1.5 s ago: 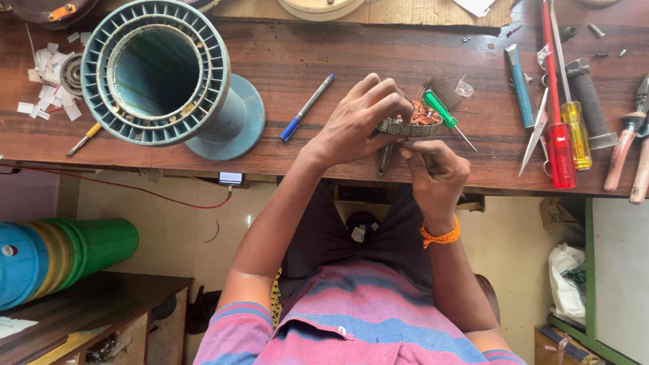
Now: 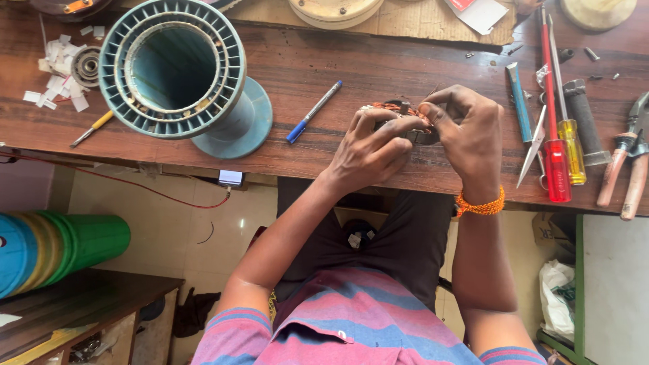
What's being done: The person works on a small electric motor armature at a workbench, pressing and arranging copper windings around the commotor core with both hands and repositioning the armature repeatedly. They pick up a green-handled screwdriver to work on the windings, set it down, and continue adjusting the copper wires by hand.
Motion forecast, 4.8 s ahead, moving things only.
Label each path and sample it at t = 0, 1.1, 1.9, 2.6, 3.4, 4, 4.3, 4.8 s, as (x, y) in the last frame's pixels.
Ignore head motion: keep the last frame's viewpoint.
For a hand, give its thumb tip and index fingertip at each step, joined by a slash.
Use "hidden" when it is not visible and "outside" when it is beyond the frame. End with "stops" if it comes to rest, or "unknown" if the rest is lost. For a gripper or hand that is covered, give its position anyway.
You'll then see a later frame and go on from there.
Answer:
left hand: (407, 153)/(397, 148) (396, 141)/(400, 129) (393, 157)/(406, 151) (398, 144)/(387, 142) (402, 145)/(404, 134) (400, 150)/(403, 139) (399, 153)/(403, 147) (397, 147)/(384, 149)
right hand: (424, 103)/(425, 102) (422, 153)/(426, 150) (393, 167)/(397, 164) (415, 121)/(418, 118) (435, 146)/(441, 142) (405, 152)/(408, 149) (399, 164)/(405, 160) (420, 152)/(426, 149)

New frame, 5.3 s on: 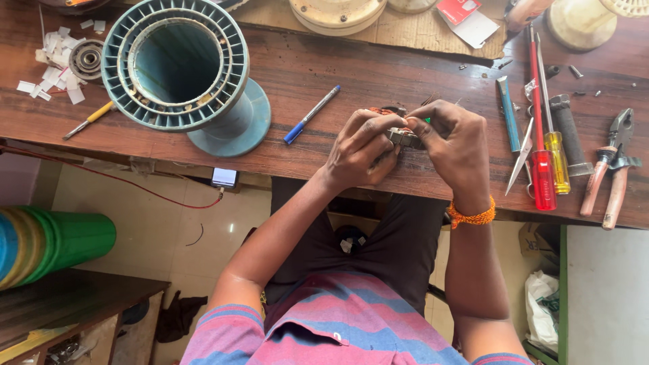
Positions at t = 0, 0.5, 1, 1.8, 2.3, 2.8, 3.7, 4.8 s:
left hand: (395, 149)/(386, 148) (401, 154)/(394, 148) (393, 154)/(409, 125) (396, 150)/(412, 134) (397, 152)/(387, 150) (400, 151)/(392, 146) (401, 151)/(407, 140) (401, 150)/(390, 148)
right hand: (409, 120)/(410, 116) (414, 110)/(415, 108) (437, 139)/(442, 134) (378, 172)/(384, 167) (414, 156)/(420, 153) (418, 114)/(420, 113) (402, 157)/(407, 156) (413, 118)/(418, 117)

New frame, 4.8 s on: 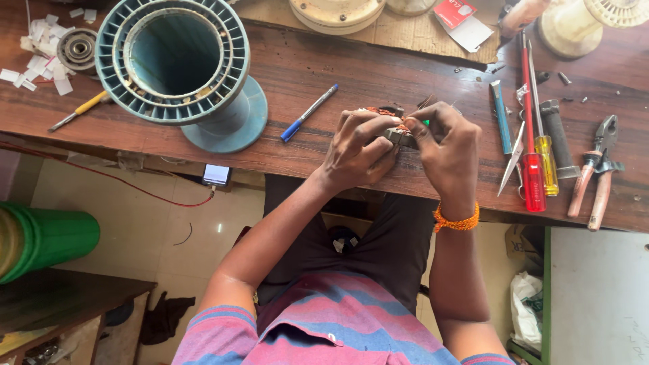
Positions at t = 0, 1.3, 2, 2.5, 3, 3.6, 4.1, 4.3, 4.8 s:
left hand: (396, 150)/(386, 148) (398, 153)/(410, 137) (390, 153)/(388, 150) (388, 146)/(376, 147) (400, 154)/(386, 144) (393, 151)/(385, 141) (388, 157)/(393, 156) (387, 148)/(378, 148) (385, 145)/(375, 143)
right hand: (409, 119)/(415, 118) (389, 162)/(396, 160) (404, 169)/(409, 169) (404, 123)/(409, 123) (422, 109)/(422, 107) (411, 175)/(411, 166) (377, 171)/(381, 170) (399, 169)/(403, 166) (400, 115)/(406, 115)

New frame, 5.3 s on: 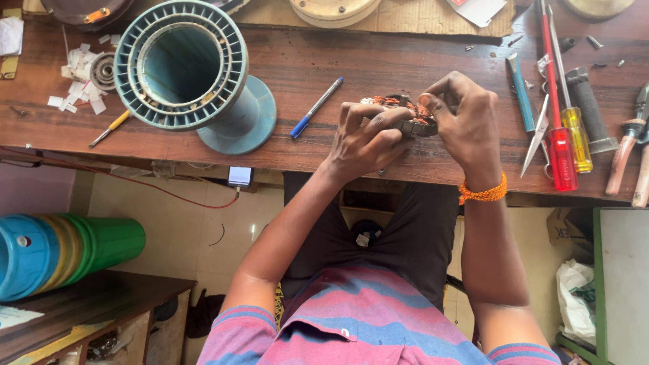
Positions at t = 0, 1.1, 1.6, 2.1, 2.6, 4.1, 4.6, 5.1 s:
left hand: (409, 142)/(393, 139) (402, 149)/(402, 146) (399, 137)/(389, 135) (422, 141)/(426, 107) (414, 141)/(419, 116) (406, 140)/(393, 136) (408, 139)/(405, 128) (404, 139)/(408, 119)
right hand: (424, 94)/(429, 96) (406, 162)/(409, 159) (412, 109)/(417, 107) (446, 114)/(446, 108) (427, 144)/(427, 137) (421, 99)/(421, 99) (448, 130)/(444, 122) (415, 150)/(413, 140)

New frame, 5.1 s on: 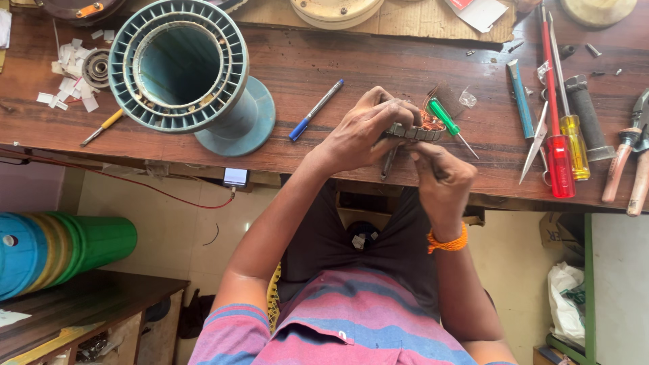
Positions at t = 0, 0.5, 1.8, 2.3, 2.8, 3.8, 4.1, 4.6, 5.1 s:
left hand: (404, 143)/(409, 123) (402, 157)/(400, 147) (403, 143)/(405, 128) (406, 153)/(410, 140) (402, 145)/(390, 144) (404, 146)/(411, 123) (404, 146)/(408, 123) (400, 155)/(406, 151) (398, 140)/(389, 138)
right hand: (415, 154)/(412, 144) (408, 168)/(409, 163) (437, 153)/(436, 146) (394, 165)/(391, 161) (433, 144)/(438, 141) (460, 141)/(460, 133) (425, 166)/(421, 159) (409, 168)/(410, 164) (427, 137)/(429, 131)

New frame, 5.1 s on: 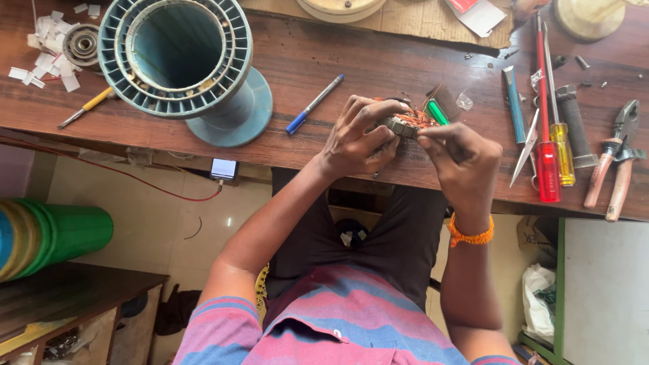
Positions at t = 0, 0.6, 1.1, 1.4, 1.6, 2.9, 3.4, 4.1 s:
left hand: (395, 139)/(386, 136) (398, 144)/(393, 139) (407, 147)/(419, 114) (403, 145)/(419, 121) (402, 141)/(416, 121) (398, 137)/(407, 131) (383, 131)/(383, 124) (391, 142)/(395, 138)
right hand: (423, 137)/(426, 132) (418, 115)/(420, 112) (427, 105)/(427, 102) (437, 142)/(438, 137) (413, 154)/(414, 149) (403, 143)/(412, 146) (390, 135)/(398, 131) (401, 148)/(402, 147)

